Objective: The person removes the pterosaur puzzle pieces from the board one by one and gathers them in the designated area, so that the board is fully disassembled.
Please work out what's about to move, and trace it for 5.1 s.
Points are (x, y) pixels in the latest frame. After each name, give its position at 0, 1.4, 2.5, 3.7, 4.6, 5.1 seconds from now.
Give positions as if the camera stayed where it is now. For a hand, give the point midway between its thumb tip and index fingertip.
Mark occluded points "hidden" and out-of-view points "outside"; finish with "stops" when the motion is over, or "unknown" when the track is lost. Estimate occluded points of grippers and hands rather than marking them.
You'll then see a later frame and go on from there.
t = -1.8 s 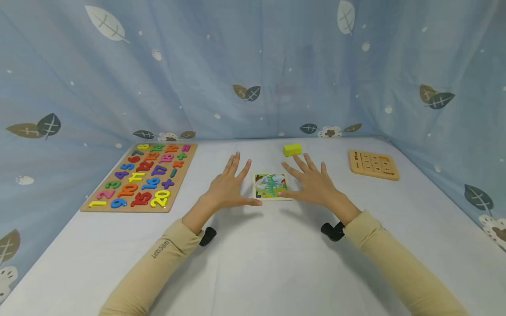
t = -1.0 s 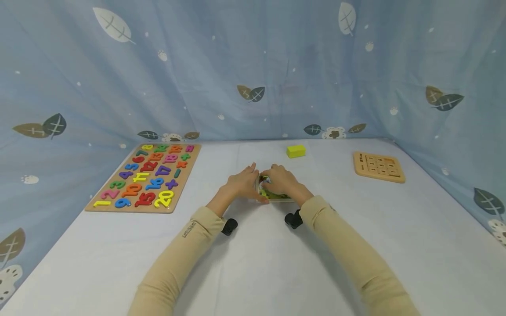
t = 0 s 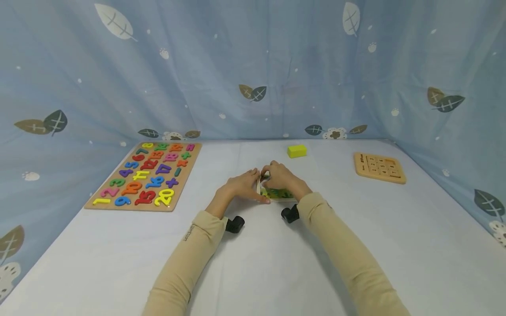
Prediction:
puzzle piece with dark leaf print: (265, 176) (267, 175) (284, 172) (301, 174) (301, 176) hidden
right hand: (260, 181) (261, 180) (276, 177) (297, 176) (298, 174) (283, 173)

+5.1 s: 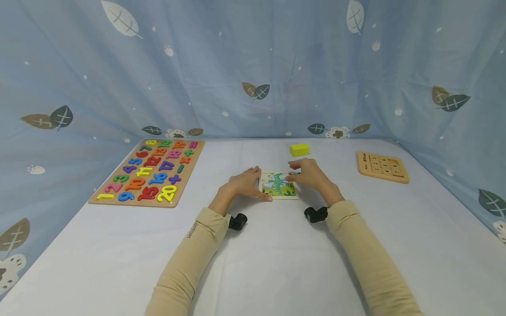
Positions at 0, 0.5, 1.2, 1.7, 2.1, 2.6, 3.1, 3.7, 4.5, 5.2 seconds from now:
puzzle piece with teal pterosaur head print: (277, 176) (277, 176) (278, 174) (277, 174) (278, 174) (278, 175) (278, 175) (278, 174) (278, 171) (294, 166)
right hand: (286, 171) (273, 176) (271, 178) (272, 180) (271, 179) (271, 178) (272, 178) (271, 176) (272, 174) (290, 169)

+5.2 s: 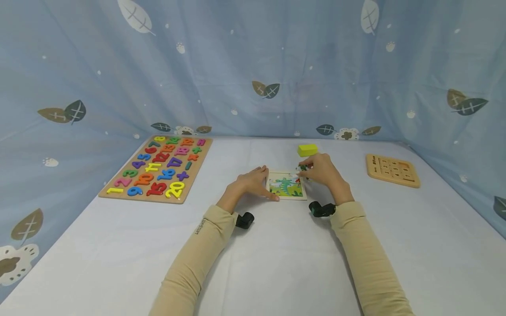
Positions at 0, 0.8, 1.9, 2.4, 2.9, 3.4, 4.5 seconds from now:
puzzle piece with teal pterosaur head print: (303, 167) (322, 169) (326, 174) stops
right hand: (298, 170) (319, 172) (324, 175) (324, 172) (314, 170) (298, 172) (291, 177)

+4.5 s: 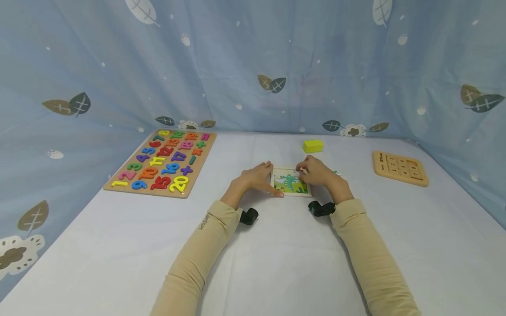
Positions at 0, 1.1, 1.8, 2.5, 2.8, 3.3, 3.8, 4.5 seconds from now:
pale puzzle piece with red spot: (301, 172) (301, 171) (302, 169) (318, 163) (325, 163) (335, 165) (342, 165) (348, 170)
right hand: (296, 174) (296, 172) (296, 173) (313, 163) (321, 164) (331, 164) (339, 164) (347, 168)

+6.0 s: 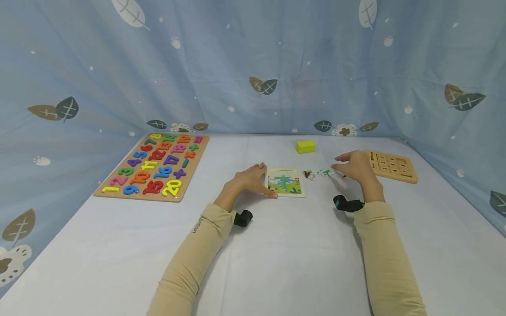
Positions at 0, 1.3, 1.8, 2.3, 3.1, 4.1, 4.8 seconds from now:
puzzle piece with teal wing print: (273, 180) (273, 180) (273, 180) (277, 177) (276, 176) (275, 176) (285, 169)
right hand: (334, 162) (287, 165) (274, 174) (272, 179) (269, 180) (267, 180) (277, 173)

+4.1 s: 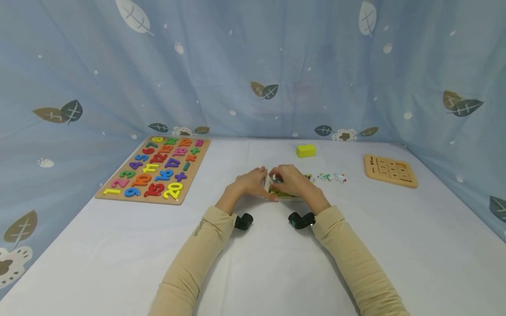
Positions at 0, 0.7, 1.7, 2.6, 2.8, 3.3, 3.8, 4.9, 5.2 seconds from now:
puzzle piece with teal wing print: (276, 179) (286, 172) (310, 180) (311, 187) stops
right hand: (267, 183) (277, 177) (307, 184) (308, 192) (309, 192) (309, 192) (310, 190) (309, 186) (300, 182)

